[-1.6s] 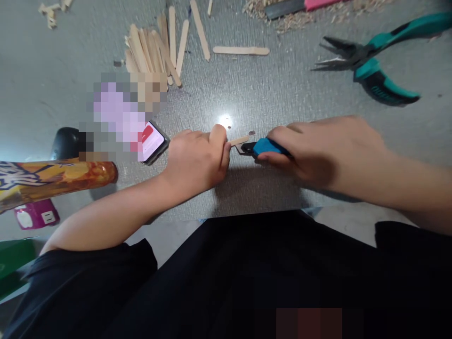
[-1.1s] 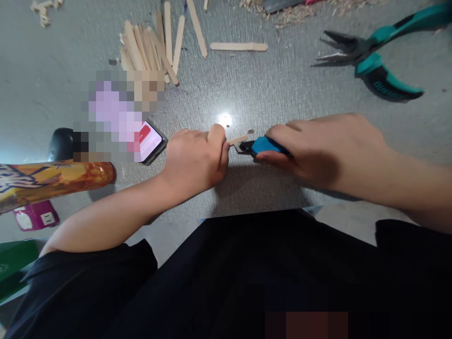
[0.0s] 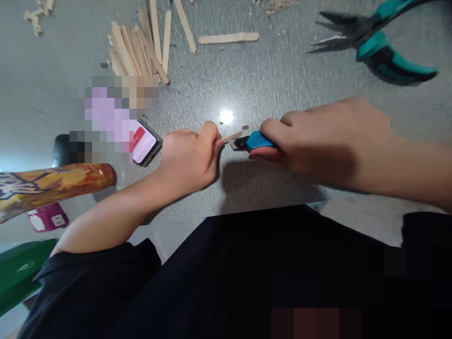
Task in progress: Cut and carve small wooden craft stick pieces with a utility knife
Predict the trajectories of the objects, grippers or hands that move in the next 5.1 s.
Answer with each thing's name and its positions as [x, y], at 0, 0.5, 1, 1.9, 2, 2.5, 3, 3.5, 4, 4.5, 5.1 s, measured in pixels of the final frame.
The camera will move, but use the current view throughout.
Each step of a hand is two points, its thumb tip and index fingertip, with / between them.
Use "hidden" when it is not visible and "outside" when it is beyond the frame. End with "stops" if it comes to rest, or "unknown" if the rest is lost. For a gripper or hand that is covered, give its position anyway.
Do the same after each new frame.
blue utility knife: [263, 141] [263, 140] [265, 139] [263, 140] [263, 140] [263, 140] [263, 140] [265, 138] [276, 127] [289, 117] [224, 149]
wooden craft stick: [230, 137] [229, 138] [229, 137] [229, 140] [229, 140] [230, 140] [230, 140] [229, 140] [228, 137] [224, 124] [193, 108]
left hand: [223, 142]/[215, 145] [220, 141]/[213, 143] [218, 140]/[211, 145] [218, 142]/[214, 146] [219, 142]/[214, 145] [222, 141]/[215, 145] [222, 143]/[214, 146] [223, 142]/[214, 146] [224, 137]/[211, 145] [217, 132]/[211, 142] [195, 120]/[203, 137]
right hand: [252, 154]/[277, 139] [254, 153]/[280, 139] [256, 152]/[284, 138] [255, 154]/[279, 138] [253, 154]/[279, 137] [249, 155]/[283, 140] [249, 156]/[289, 140] [254, 156]/[292, 142] [260, 145]/[300, 133] [270, 98]/[268, 109] [184, 84]/[208, 114]

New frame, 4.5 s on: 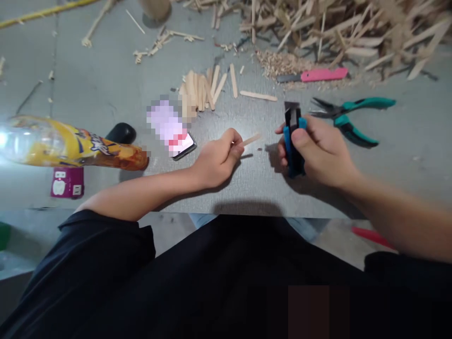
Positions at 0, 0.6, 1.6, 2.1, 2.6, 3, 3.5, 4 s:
blue utility knife: [294, 141] [250, 153] [259, 167] [261, 169] [262, 169] [263, 172] [265, 169] [263, 162]
wooden craft stick: [249, 140] [236, 125] [235, 138] [237, 136] [236, 136] [237, 137] [236, 138] [237, 132]
left hand: [244, 144]/[236, 151] [238, 131]/[233, 145] [233, 141]/[230, 154] [234, 141]/[233, 153] [237, 139]/[237, 152] [237, 142]/[234, 157] [241, 141]/[234, 158] [243, 133]/[234, 152]
right hand: [286, 128]/[281, 136] [242, 111]/[243, 130] [237, 140]/[238, 146] [239, 142]/[239, 148] [239, 142]/[238, 146] [238, 143]/[242, 153] [232, 140]/[245, 153] [232, 136]/[243, 147]

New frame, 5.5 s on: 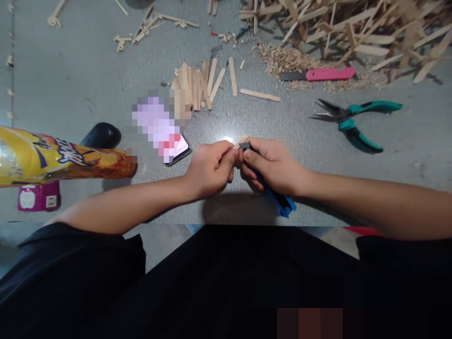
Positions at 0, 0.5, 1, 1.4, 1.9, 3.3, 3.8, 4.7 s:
blue utility knife: [269, 183] [268, 175] [268, 174] [269, 177] [271, 184] [266, 176] stops
wooden craft stick: [240, 144] [239, 139] [240, 134] [240, 136] [241, 142] [242, 137] [241, 138] [237, 139]
left hand: [244, 149]/[236, 167] [249, 144]/[238, 160] [247, 139]/[240, 156] [248, 143]/[238, 159] [244, 150]/[231, 170] [240, 145]/[236, 159] [239, 144]/[235, 161] [236, 145]/[221, 165]
right hand: [238, 153]/[246, 164] [237, 146]/[248, 158] [239, 144]/[248, 156] [239, 148]/[244, 162] [234, 150]/[246, 164] [234, 148]/[246, 161] [235, 150]/[246, 162] [238, 144]/[240, 152]

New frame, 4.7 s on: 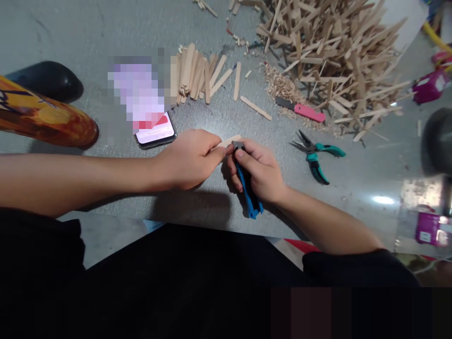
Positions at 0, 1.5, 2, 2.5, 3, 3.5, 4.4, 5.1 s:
blue utility knife: [246, 183] [244, 192] [242, 190] [244, 186] [242, 186] [243, 190] [243, 183] [245, 187]
left hand: [226, 147]/[206, 163] [227, 157]/[209, 174] [225, 154]/[210, 173] [225, 150]/[212, 172] [225, 150]/[212, 171] [226, 156]/[210, 170] [227, 150]/[210, 170] [229, 157]/[209, 174]
right hand: [232, 146]/[229, 155] [225, 154]/[227, 167] [227, 153]/[228, 164] [230, 151]/[228, 163] [229, 152]/[229, 163] [224, 155]/[227, 168] [233, 155]/[230, 163] [228, 158]/[234, 173]

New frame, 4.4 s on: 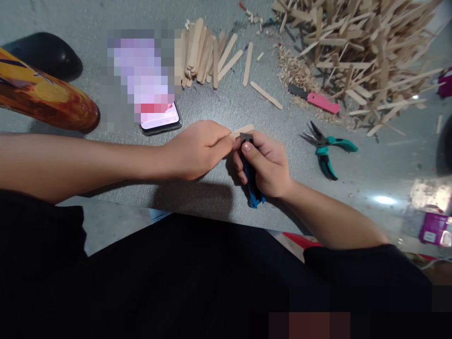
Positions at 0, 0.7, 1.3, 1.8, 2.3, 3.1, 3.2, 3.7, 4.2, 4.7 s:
blue utility knife: [251, 173] [252, 177] [253, 175] [254, 178] [251, 177] [250, 179] [249, 179] [251, 189] [252, 190] [260, 178]
wooden craft stick: [242, 131] [242, 135] [244, 131] [246, 130] [240, 134] [236, 134] [236, 135] [233, 140] [233, 141] [242, 132]
left hand: [234, 139]/[216, 160] [236, 146]/[214, 163] [240, 143]/[230, 170] [247, 143]/[229, 169] [244, 139]/[219, 160] [236, 141]/[212, 158] [236, 142]/[212, 158] [230, 149]/[212, 163] [232, 150]/[211, 163] [241, 141]/[216, 161]
right hand: [241, 143]/[237, 152] [236, 145]/[241, 163] [240, 142]/[241, 158] [242, 143]/[238, 155] [240, 139]/[234, 147] [237, 144]/[239, 156] [236, 145]/[240, 159] [231, 150]/[234, 161] [231, 152]/[235, 163] [237, 140]/[241, 156]

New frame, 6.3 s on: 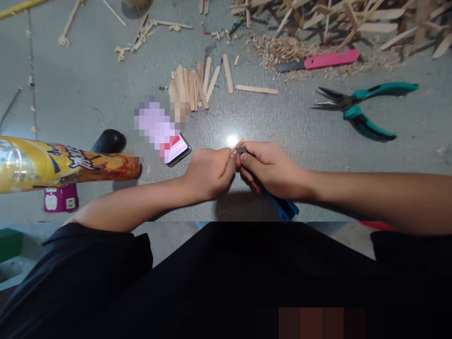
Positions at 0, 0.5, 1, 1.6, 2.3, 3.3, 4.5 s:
blue utility knife: [268, 187] [265, 179] [262, 175] [264, 178] [267, 181] [261, 177] [264, 177]
left hand: [238, 153]/[225, 172] [240, 146]/[231, 170] [246, 142]/[232, 168] [236, 146]/[227, 167] [239, 151]/[222, 171] stops
right hand: [236, 157]/[245, 168] [230, 151]/[246, 164] [231, 150]/[244, 161] [237, 151]/[245, 165] [228, 153]/[245, 166] [230, 149]/[242, 160] [231, 147]/[242, 159]

